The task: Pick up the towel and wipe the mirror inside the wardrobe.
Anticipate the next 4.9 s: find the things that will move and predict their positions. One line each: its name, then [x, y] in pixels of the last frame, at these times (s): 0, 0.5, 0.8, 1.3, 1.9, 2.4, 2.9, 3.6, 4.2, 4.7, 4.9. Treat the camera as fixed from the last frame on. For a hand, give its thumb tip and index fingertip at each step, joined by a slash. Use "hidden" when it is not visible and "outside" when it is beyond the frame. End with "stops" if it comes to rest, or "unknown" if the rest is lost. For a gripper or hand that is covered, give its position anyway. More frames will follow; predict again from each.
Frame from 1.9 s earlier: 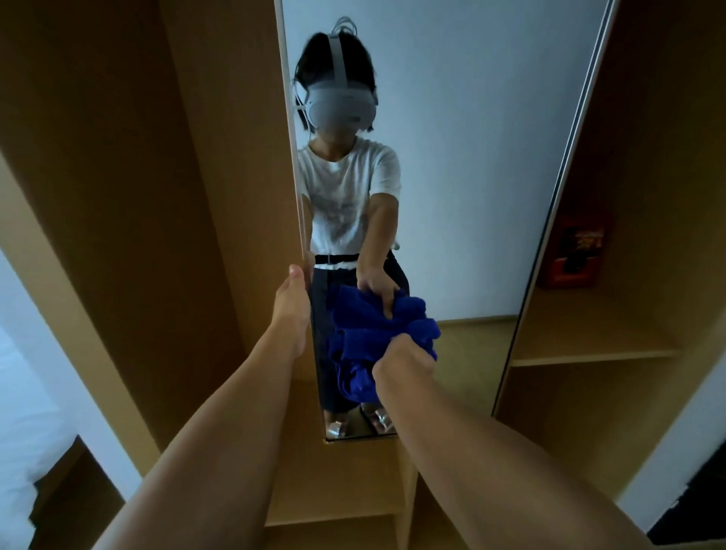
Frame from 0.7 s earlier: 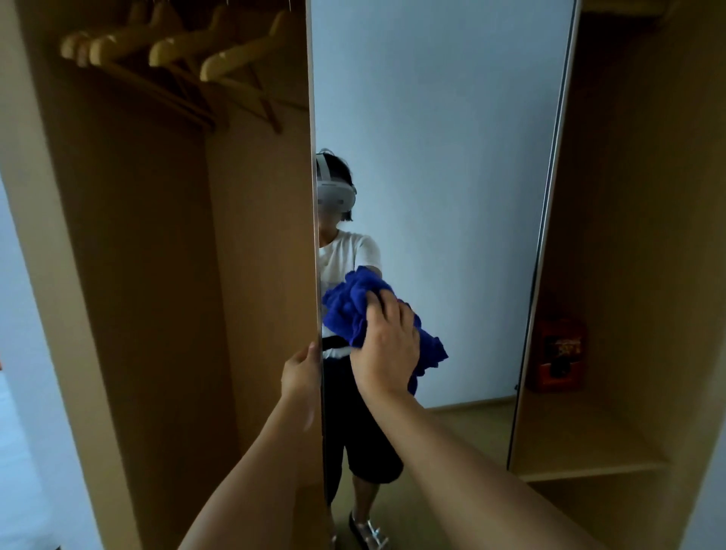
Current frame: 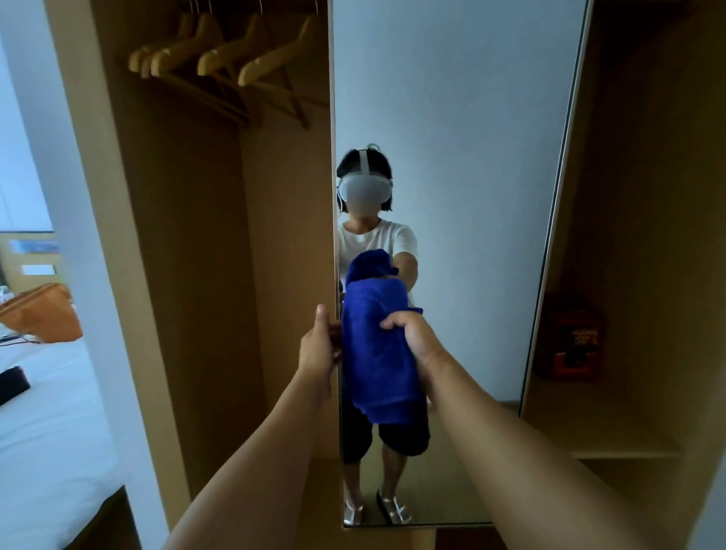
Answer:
blue towel: [380, 346] [386, 338] [381, 304] [389, 137] [374, 224] [366, 120] [357, 33] outside [397, 2] [461, 4] [491, 4]
left hand: [323, 305]/[353, 326] [372, 318]/[377, 303] [351, 273]/[384, 272] [327, 213]/[323, 206] [321, 203]/[341, 212] [329, 193]/[349, 211] stops
right hand: [375, 325]/[370, 319] [394, 309]/[411, 267] [350, 303]/[394, 250] [392, 167]/[392, 99] [371, 245]/[368, 193] [366, 144]/[364, 76] [348, 53]/outside [377, 11]/outside [383, 22]/outside [443, 20]/outside [472, 16]/outside

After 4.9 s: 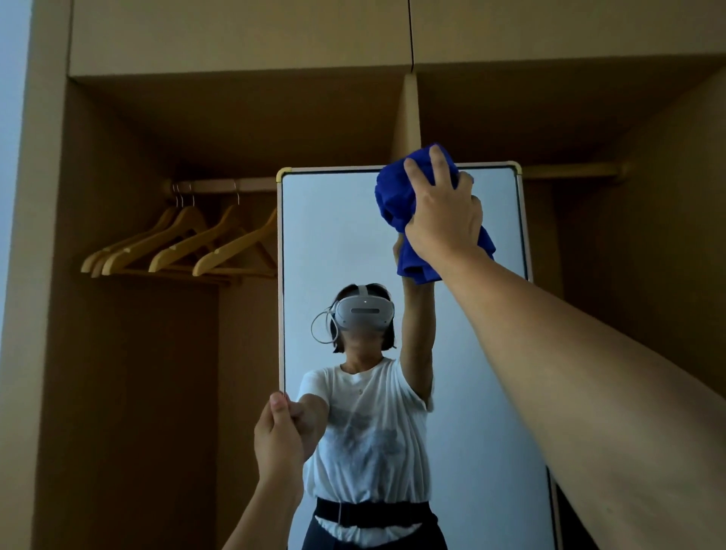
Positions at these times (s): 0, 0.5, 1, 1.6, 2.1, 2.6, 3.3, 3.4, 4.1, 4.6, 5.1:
blue towel: [428, 204] [501, 218] [511, 282] [414, 288] [372, 268] [321, 315] [345, 419] [366, 398] [507, 352] [466, 474] [418, 416]
left hand: [276, 389]/[300, 408] [279, 391]/[297, 413] [270, 391]/[295, 410] [270, 391]/[294, 410] [270, 390]/[291, 408] [272, 395]/[294, 411] [277, 429]/[298, 432] [277, 434]/[299, 445] [274, 439]/[297, 452] [275, 447]/[296, 445] [268, 548]/[277, 540]
right hand: [412, 213]/[415, 157] [490, 219]/[504, 163] [497, 279]/[517, 227] [401, 306]/[412, 249] [363, 276]/[357, 226] [314, 342]/[290, 295] [341, 438]/[307, 405] [363, 415]/[332, 381] [493, 359]/[503, 308] [452, 490]/[447, 437] [411, 437]/[394, 388]

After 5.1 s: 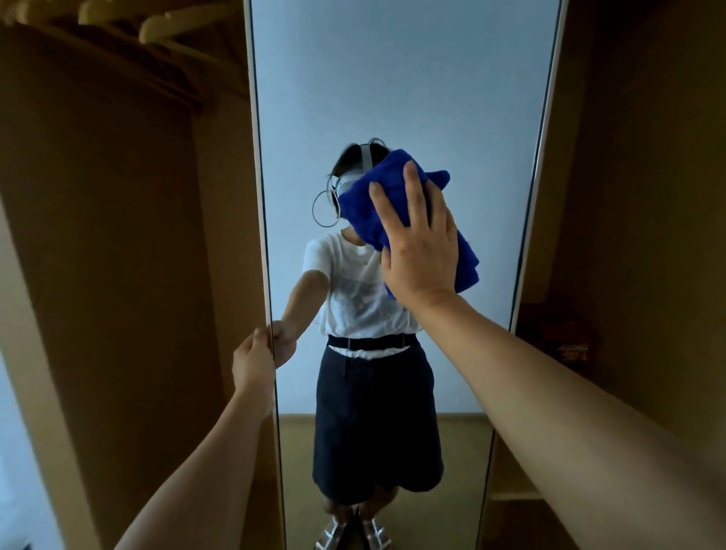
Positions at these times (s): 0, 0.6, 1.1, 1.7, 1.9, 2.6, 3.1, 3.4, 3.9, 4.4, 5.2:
blue towel: [403, 218] [322, 359] [326, 451] [334, 540] [337, 549] [384, 522] [374, 468] [349, 538] outside outside [449, 535]
left hand: [256, 327]/[266, 326] [266, 380]/[285, 389] [273, 460]/[288, 463] [277, 509]/[296, 513] [284, 507]/[297, 505] [284, 513]/[295, 512] [282, 512]/[294, 505] [283, 514]/[300, 510] [282, 519]/[289, 503] stops
right hand: [394, 239]/[381, 187] [316, 369]/[288, 343] [317, 462]/[292, 442] outside/[300, 532] outside [377, 531]/[353, 509] [370, 482]/[352, 456] outside/[321, 531] outside outside/[429, 542] [432, 526]/[455, 510]

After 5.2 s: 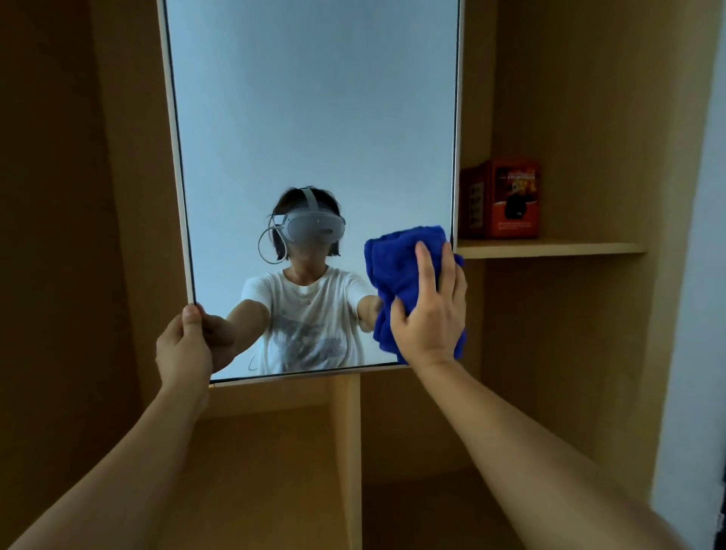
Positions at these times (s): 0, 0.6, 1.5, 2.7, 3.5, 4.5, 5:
blue towel: [416, 289] [406, 210] [300, 229] [302, 305] [332, 219] outside outside
left hand: [186, 304]/[206, 305] [186, 305]/[211, 311] [186, 304]/[211, 312] [183, 318]/[210, 325] [161, 190]/[183, 211] outside outside
right hand: [395, 295]/[420, 244] [386, 212]/[406, 155] [288, 252]/[282, 191] [297, 327]/[254, 291] [331, 237]/[283, 209] outside outside

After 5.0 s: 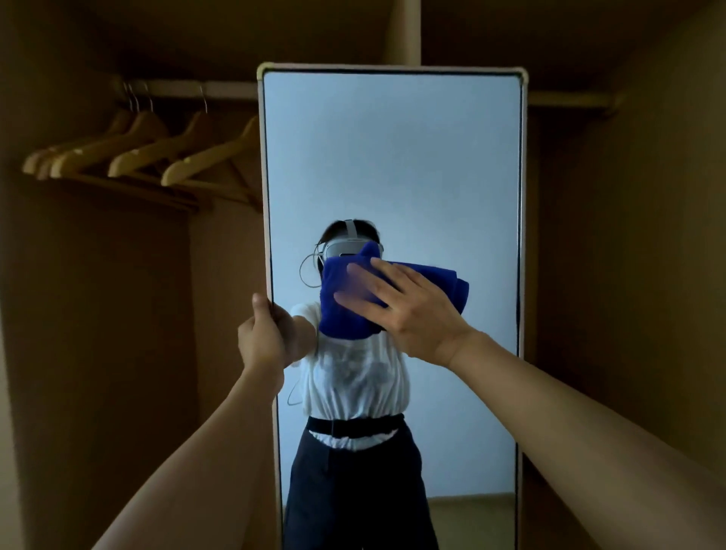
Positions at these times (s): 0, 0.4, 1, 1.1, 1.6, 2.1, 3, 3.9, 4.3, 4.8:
blue towel: [388, 295] [382, 197] [426, 113] [433, 114] [490, 198] [487, 282] [523, 330] [569, 222] [536, 59] outside
full-length framed mirror: [395, 363] [395, 363] [395, 363] [395, 363] [395, 363] [386, 364] [394, 378] [405, 383] [402, 381] [408, 373]
left hand: [255, 294]/[273, 305] [252, 255]/[276, 276] [251, 259]/[280, 288] [251, 259]/[280, 289] [250, 258]/[276, 295] [255, 313]/[284, 338] [248, 363]/[280, 389] [216, 220]/[261, 245] [220, 194]/[264, 237] [217, 198]/[262, 236]
right hand: [387, 297]/[345, 287] [378, 217]/[341, 173] [417, 122]/[415, 54] [422, 121]/[424, 55] [481, 200]/[506, 144] [467, 269]/[523, 238] [500, 315]/[570, 295] [551, 206]/[633, 173] [534, 32]/outside outside

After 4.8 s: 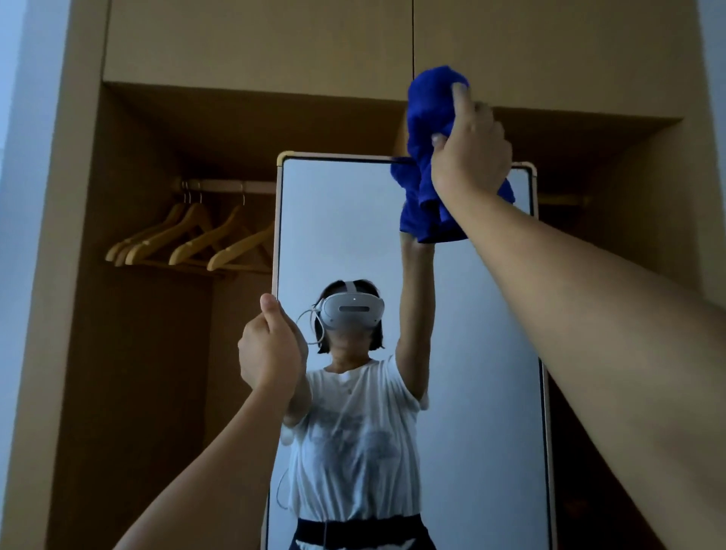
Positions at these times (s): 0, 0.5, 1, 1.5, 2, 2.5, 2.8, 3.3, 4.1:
blue towel: [445, 153] [368, 171] [363, 169] [334, 171] [380, 171] [414, 170] [437, 180] [429, 195] [480, 186]
full-length framed mirror: [408, 442] [411, 425] [412, 426] [414, 422] [413, 423] [408, 420] [406, 416] [407, 414] [411, 437]
right hand: [441, 128]/[464, 76] [340, 127]/[341, 137] [318, 149]/[337, 130] [286, 148]/[310, 124] [346, 141]/[360, 127] [409, 143]/[414, 105] [438, 168]/[439, 121] [398, 147]/[428, 168] [496, 136]/[506, 149]

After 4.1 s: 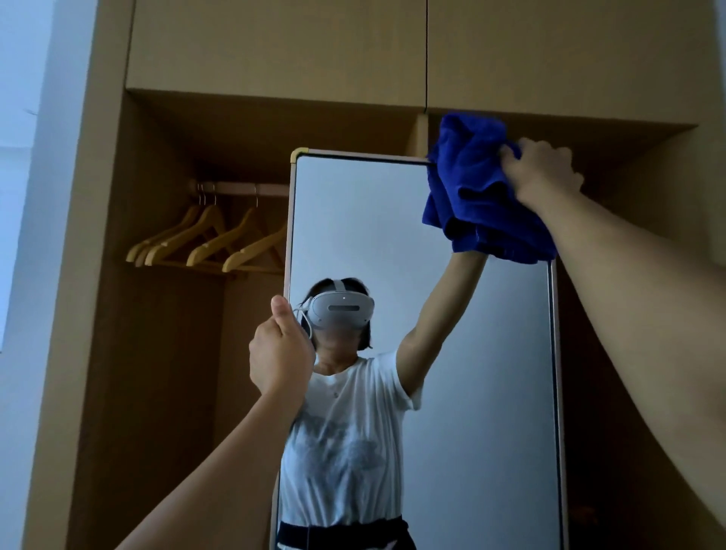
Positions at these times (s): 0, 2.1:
blue towel: [490, 191] [556, 268]
full-length framed mirror: [420, 437] [414, 466]
right hand: [508, 141]/[516, 153] [559, 253]/[547, 258]

